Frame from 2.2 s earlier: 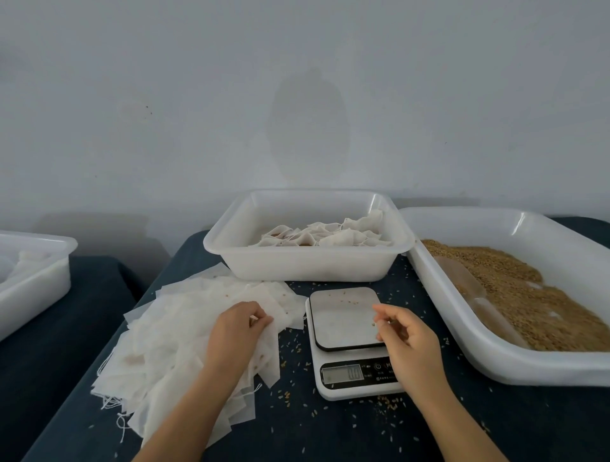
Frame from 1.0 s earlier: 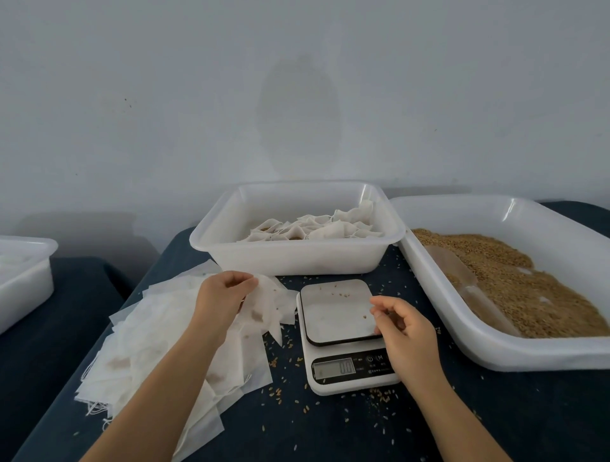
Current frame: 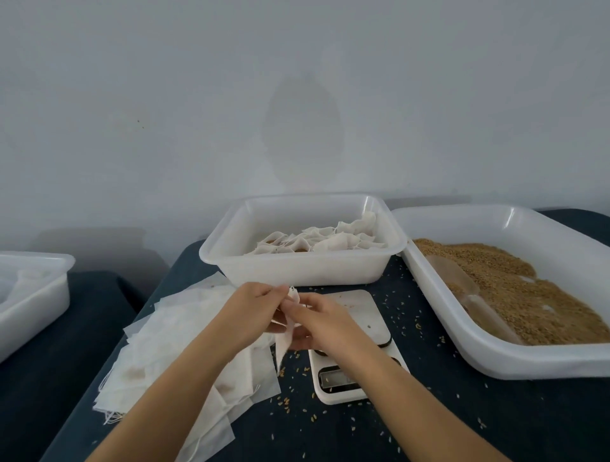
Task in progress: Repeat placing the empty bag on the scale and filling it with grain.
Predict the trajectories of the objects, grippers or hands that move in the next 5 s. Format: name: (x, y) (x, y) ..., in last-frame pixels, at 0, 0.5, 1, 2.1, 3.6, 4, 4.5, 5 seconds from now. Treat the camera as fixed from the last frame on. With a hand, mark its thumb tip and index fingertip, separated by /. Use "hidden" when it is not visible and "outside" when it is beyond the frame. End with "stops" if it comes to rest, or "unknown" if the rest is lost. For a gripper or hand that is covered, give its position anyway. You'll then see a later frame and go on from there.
small white filter bag: (285, 331) (307, 343) (299, 359) (317, 336) (351, 316) (327, 304) (303, 317) (307, 331)
clear plastic scoop: (463, 291) (463, 291) (463, 291) (459, 286) (456, 262) (442, 227) (369, 282) (373, 303)
left hand: (286, 283)/(299, 309) (308, 339)/(310, 326) (309, 348)/(301, 344) (316, 320)/(318, 319) (345, 299)/(348, 293) (321, 284)/(325, 286) (299, 302)/(300, 305) (312, 307)/(316, 310)
right hand: (280, 301)/(278, 304) (312, 325)/(319, 318) (315, 345)/(301, 342) (450, 260)/(464, 276) (457, 260)/(472, 274) (458, 237)/(460, 240) (402, 291)/(386, 279) (407, 305)/(389, 294)

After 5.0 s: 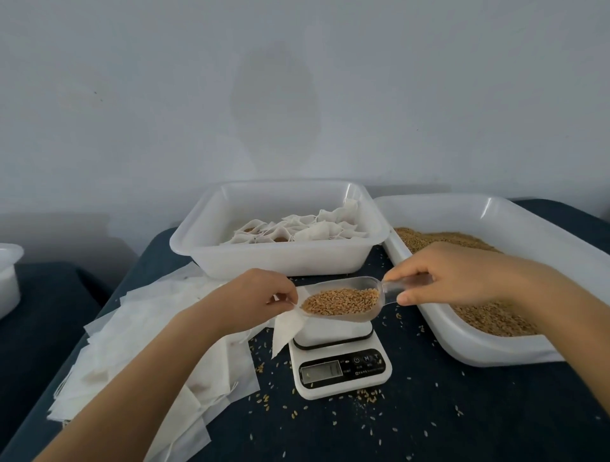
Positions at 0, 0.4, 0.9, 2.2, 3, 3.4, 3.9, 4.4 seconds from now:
small white filter bag: (288, 327) (280, 331) (279, 339) (283, 343) (279, 303) (324, 303) (330, 306) (330, 306)
clear plastic scoop: (357, 298) (347, 300) (343, 301) (334, 295) (408, 225) (446, 270) (443, 281) (450, 285)
left hand: (294, 302)/(298, 304) (296, 305)/(300, 307) (294, 312)/(301, 314) (292, 314)/(296, 318) (277, 275)/(280, 279) (334, 266)/(338, 273) (305, 277)/(313, 266) (279, 313)/(283, 327)
right hand: (392, 299)/(373, 287) (380, 295)/(360, 284) (374, 296)/(375, 280) (354, 280)/(357, 262) (428, 235)/(432, 234) (452, 273)/(470, 279) (449, 290)/(468, 295) (361, 292)/(359, 301)

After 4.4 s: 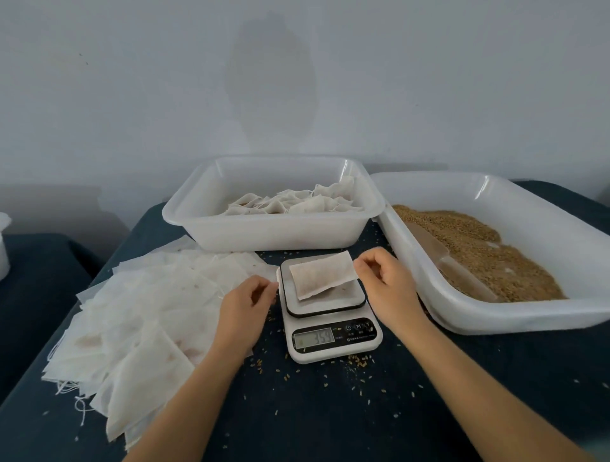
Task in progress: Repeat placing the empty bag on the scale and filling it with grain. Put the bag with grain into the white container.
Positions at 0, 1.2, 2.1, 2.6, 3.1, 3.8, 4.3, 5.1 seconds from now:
small white filter bag: (322, 275) (328, 218) (422, 216) (423, 219) (425, 216) (408, 208) (329, 252) (317, 269)
left hand: (273, 282)/(276, 295) (318, 227)/(336, 239) (416, 215)/(411, 204) (415, 216)/(414, 203) (417, 211)/(416, 199) (397, 219)/(396, 209) (315, 240)/(314, 230) (302, 255)/(304, 242)
right hand: (355, 261)/(352, 270) (334, 197)/(340, 200) (435, 211)/(433, 204) (434, 218)/(433, 216) (434, 217)/(435, 216) (415, 194)/(410, 179) (324, 231)/(302, 226) (326, 247)/(322, 231)

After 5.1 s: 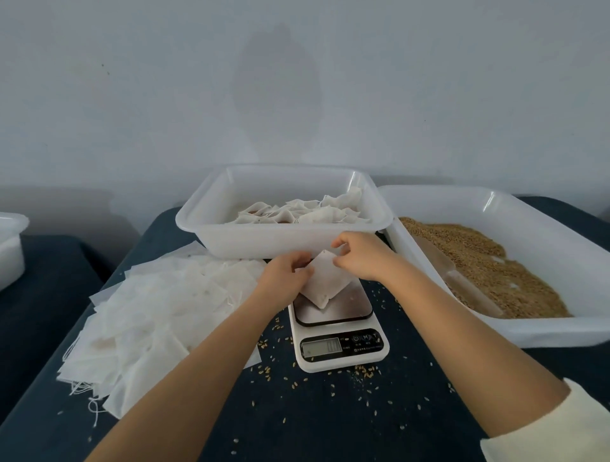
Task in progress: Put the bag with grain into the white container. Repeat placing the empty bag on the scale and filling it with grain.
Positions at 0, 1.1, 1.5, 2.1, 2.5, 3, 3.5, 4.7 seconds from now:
small white filter bag: (325, 279) (324, 282) (323, 283) (314, 276) (306, 203) (280, 184) (276, 205) hidden
small white filter bag: hidden hidden hidden hidden hidden (264, 287) (263, 290) (279, 292)
left hand: (311, 265)/(313, 252) (276, 289)/(281, 294) (279, 289)/(284, 295) (279, 292)/(286, 297) (263, 272)/(267, 279) (281, 295)/(275, 271) (264, 304)/(263, 289) (258, 278)/(270, 274)
right hand: (334, 258)/(330, 241) (368, 283)/(364, 284) (350, 266)/(348, 266) (320, 256)/(320, 244) (310, 184)/(307, 182) (285, 180)/(287, 175) (283, 196)/(282, 194) (297, 283)/(294, 282)

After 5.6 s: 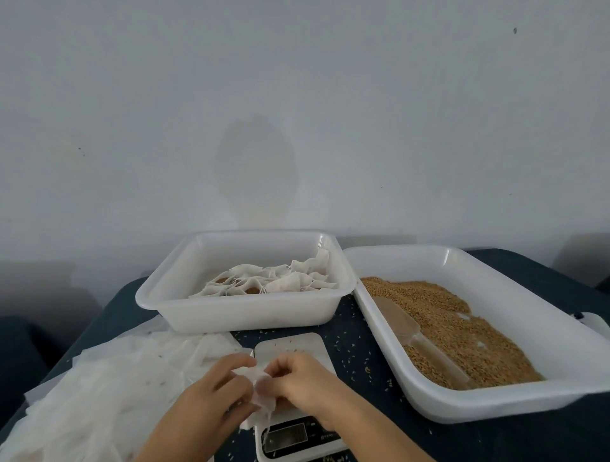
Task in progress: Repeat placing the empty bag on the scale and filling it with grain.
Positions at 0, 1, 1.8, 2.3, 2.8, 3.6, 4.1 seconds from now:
clear plastic scoop: (411, 333) (411, 333) (409, 331) (416, 315) (396, 301) (334, 307) (316, 348)
small white filter bag: (257, 395) (250, 412) (275, 393) (278, 388) (264, 386) (238, 370) (237, 388)
left hand: (265, 388)/(251, 399) (258, 398)/(254, 401) (278, 378)/(283, 380) (278, 372)/(281, 372) (265, 369)/(268, 370) (239, 353)/(243, 353) (255, 354)/(257, 356)
right hand: (250, 389)/(256, 383) (261, 385)/(250, 375) (423, 344)/(435, 343) (433, 308)/(439, 312) (406, 298)/(416, 309) (371, 315)/(359, 305) (349, 346)/(338, 340)

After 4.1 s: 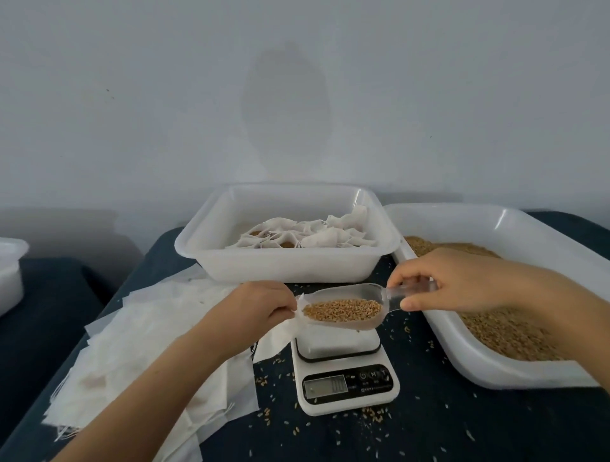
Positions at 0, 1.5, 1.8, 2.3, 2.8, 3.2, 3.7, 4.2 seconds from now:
clear plastic scoop: (360, 305) (347, 303) (343, 303) (398, 239) (434, 259) (391, 259) (377, 285) (403, 299)
small white filter bag: (276, 337) (292, 352) (292, 352) (296, 322) (340, 321) (348, 319) (340, 322) (355, 319)
left hand: (295, 306)/(296, 308) (305, 322)/(309, 320) (300, 321)/(303, 320) (293, 291)/(291, 296) (359, 284)/(358, 288) (346, 293)/(347, 270) (299, 333)/(302, 317) (355, 333)/(344, 303)
right hand: (396, 306)/(384, 299) (371, 286)/(359, 269) (362, 283)/(347, 270) (453, 249)/(434, 230) (466, 273)/(461, 259) (396, 282)/(393, 262) (380, 315)/(381, 290) (397, 333)/(413, 305)

